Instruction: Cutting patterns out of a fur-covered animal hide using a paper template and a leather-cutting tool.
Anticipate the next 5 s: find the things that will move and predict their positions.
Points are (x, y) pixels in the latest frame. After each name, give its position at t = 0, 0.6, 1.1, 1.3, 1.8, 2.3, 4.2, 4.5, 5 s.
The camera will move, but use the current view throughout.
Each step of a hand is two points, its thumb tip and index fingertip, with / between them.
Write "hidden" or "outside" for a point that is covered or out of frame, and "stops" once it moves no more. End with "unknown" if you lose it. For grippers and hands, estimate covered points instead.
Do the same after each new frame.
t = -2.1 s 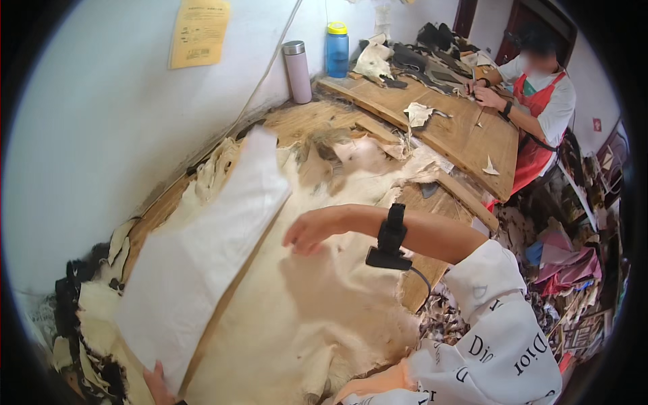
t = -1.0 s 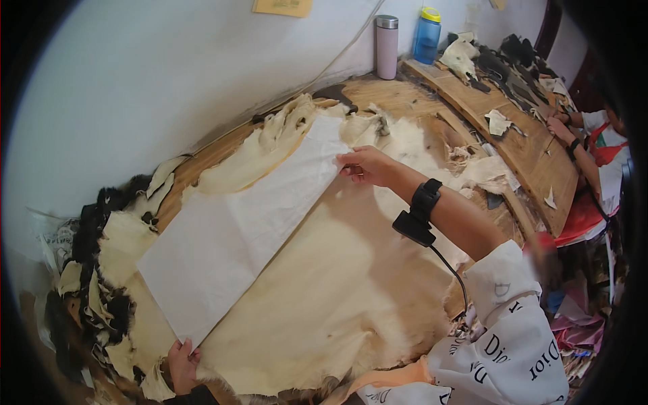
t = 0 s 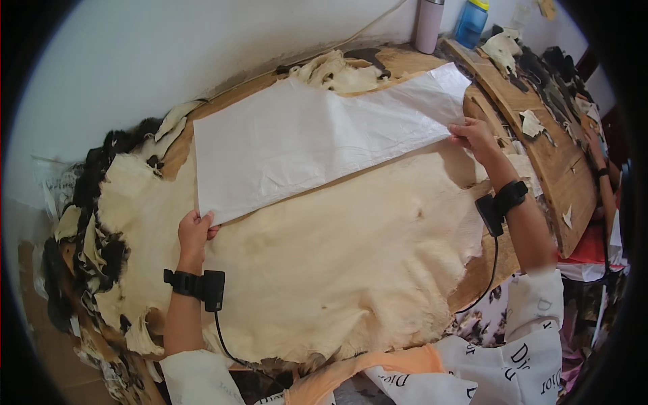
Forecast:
tan paper template with white back: (319, 140) (301, 147) (307, 145) (308, 148) (316, 149) (321, 144) (317, 216) (324, 199) (328, 202)
left hand: (210, 212)/(211, 215) (210, 216)/(211, 219) (202, 209)/(195, 216) (211, 142)/(207, 141) (224, 135)/(225, 133) (202, 159)/(207, 154) (258, 359)/(259, 353) (264, 284)/(261, 277) (275, 215)/(267, 187)
right hand: (451, 126)/(450, 124) (349, 119)/(347, 105) (292, 187)/(283, 155) (293, 188)/(285, 158) (293, 185)/(286, 155) (294, 185)/(288, 153) (346, 216)/(333, 187) (350, 217)/(340, 187) (337, 228)/(328, 197)

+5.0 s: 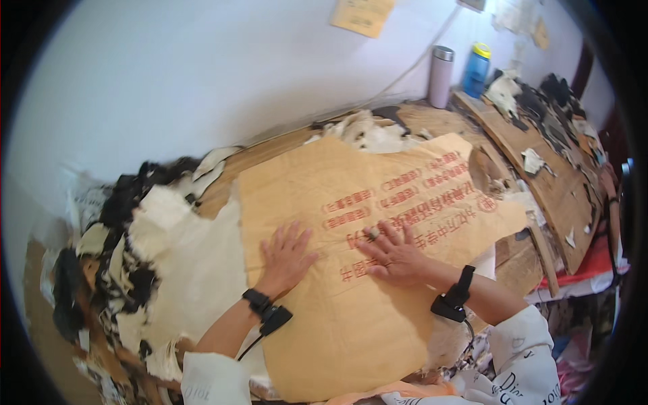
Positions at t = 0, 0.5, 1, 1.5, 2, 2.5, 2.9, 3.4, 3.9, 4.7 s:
smaller dark axe-shaped iron tool: (390, 114) (390, 114) (399, 118) (370, 207) stops
larger dark axe-shaped iron tool: (327, 125) (327, 125) (327, 125) (327, 125) (327, 125) (337, 123) (336, 142) (333, 178) (328, 233) (313, 234)
left hand: (315, 257)/(307, 232) (309, 264)/(304, 238) (311, 268)/(305, 242) (314, 265)/(306, 240) (316, 267)/(307, 241) (325, 257)/(315, 229) (325, 257)/(314, 230) (322, 258)/(315, 231) (284, 241)/(272, 223) (277, 237)/(268, 224)
right hand: (371, 269)/(363, 241) (403, 141)/(404, 142) (422, 130)/(428, 131) (405, 207)/(400, 196) (342, 123)/(345, 123) (353, 122)/(349, 116) (352, 115)/(345, 99) (370, 67)/(354, 53) (307, 210)/(319, 201) (445, 208)/(449, 187)

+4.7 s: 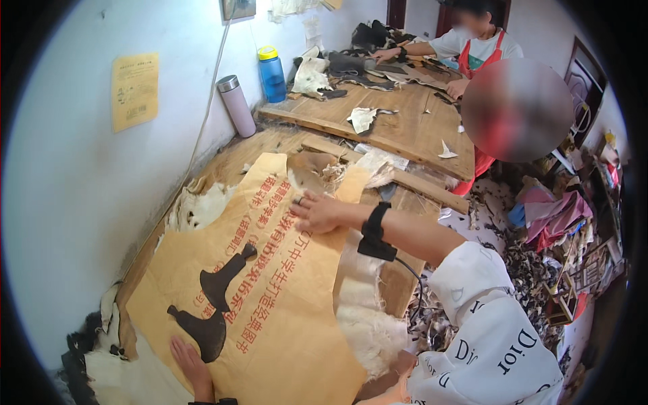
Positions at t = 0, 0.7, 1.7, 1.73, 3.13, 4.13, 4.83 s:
tan paper template with white back: (253, 294) (260, 281) (259, 313) (259, 319) (224, 300) (238, 314) (244, 309)
large cream animal hide: (364, 309) (364, 309) (364, 309) (364, 309) (364, 309) (310, 349) (157, 399)
silver axe-shaped metal tool: hidden hidden (385, 198) (385, 198) (388, 243) (386, 362) (413, 301)
left hand: (188, 347)/(176, 338) (183, 350)/(173, 341) (272, 404)/(245, 377) outside/(256, 383) (211, 394)/(208, 390) outside/(214, 401) outside
right hand: (295, 228)/(289, 205) (374, 180)/(371, 178) (361, 183)/(360, 174) (360, 184)/(359, 175) (389, 247)/(391, 240) (407, 357)/(394, 360) (421, 316)/(420, 304)

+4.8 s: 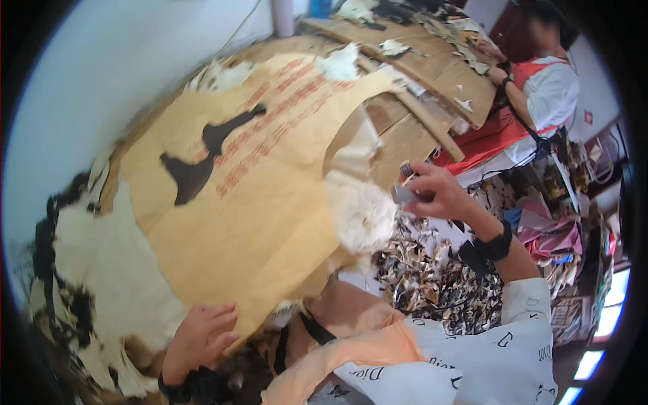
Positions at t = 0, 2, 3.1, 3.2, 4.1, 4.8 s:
silver axe-shaped metal tool: (406, 188) (288, 175) (272, 188) stops
long wooden slat: (423, 116) (247, 214) (245, 222) stops
slim metal knife: hidden hidden (223, 95) (195, 79) (148, 130) (138, 171)
left hand: (232, 336)/(233, 315) (136, 176)/(137, 180) (176, 190)/(177, 185) (185, 200)/(184, 197) (202, 195)/(202, 179) (205, 196)/(205, 190)
right hand: (410, 209)/(412, 197) (298, 188)/(277, 180) (244, 99)/(228, 91) (225, 85)/(207, 76) (160, 121)/(163, 122) (147, 153)/(149, 153)

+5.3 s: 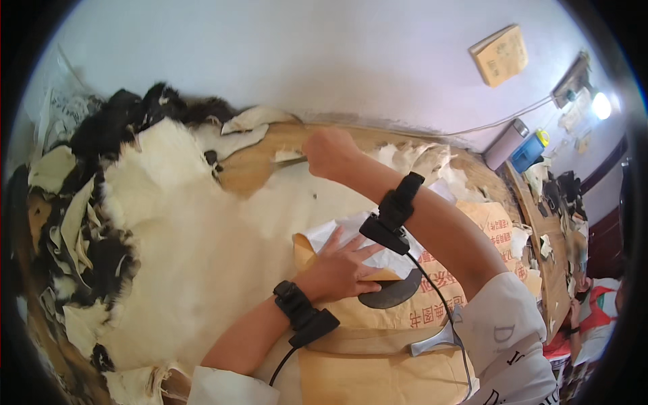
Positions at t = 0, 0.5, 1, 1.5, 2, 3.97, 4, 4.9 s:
tan paper template with white back: (410, 309) (406, 310) (415, 303) (399, 279) (393, 281) (394, 273) (394, 273) (399, 270)
smaller dark axe-shaped iron tool: hidden hidden (473, 221) (430, 236) stops
slim metal knife: (293, 162) (348, 124) hidden hidden hidden hidden hidden hidden
left hand: (376, 292)/(378, 274) (374, 292)/(362, 277) (351, 221)/(344, 204) (303, 181)/(304, 164) (305, 184)/(303, 169) (374, 208)/(373, 190) (374, 208)/(373, 190) (305, 185)/(302, 167)
right hand: (317, 160)/(318, 161) (382, 143)/(366, 130) (488, 248)/(486, 228) (448, 265)/(441, 242) (362, 198)/(356, 176) (370, 151)/(371, 154) (370, 153)/(372, 155) (449, 205)/(449, 200)

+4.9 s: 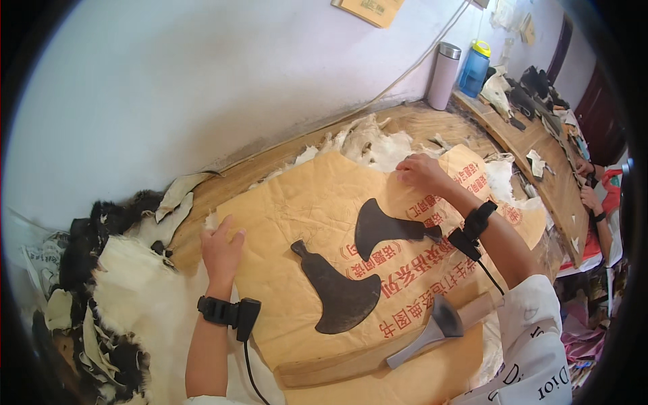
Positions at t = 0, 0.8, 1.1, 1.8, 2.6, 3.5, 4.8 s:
tan paper template with white back: (364, 273) (368, 270) (381, 273) (391, 264) (380, 283) (400, 257) (388, 276)
left hand: (240, 233)/(231, 217) (239, 231)/(232, 217) (228, 228)/(223, 214) (223, 295)/(220, 280) (241, 310)/(233, 292) (240, 304)/(229, 288) (253, 299)/(240, 283)
right hand: (399, 177)/(398, 170) (398, 176)/(402, 174) (434, 154)/(435, 148) (493, 210)/(492, 210) (465, 230)/(456, 225) (487, 213)/(492, 214) (497, 205)/(502, 202)

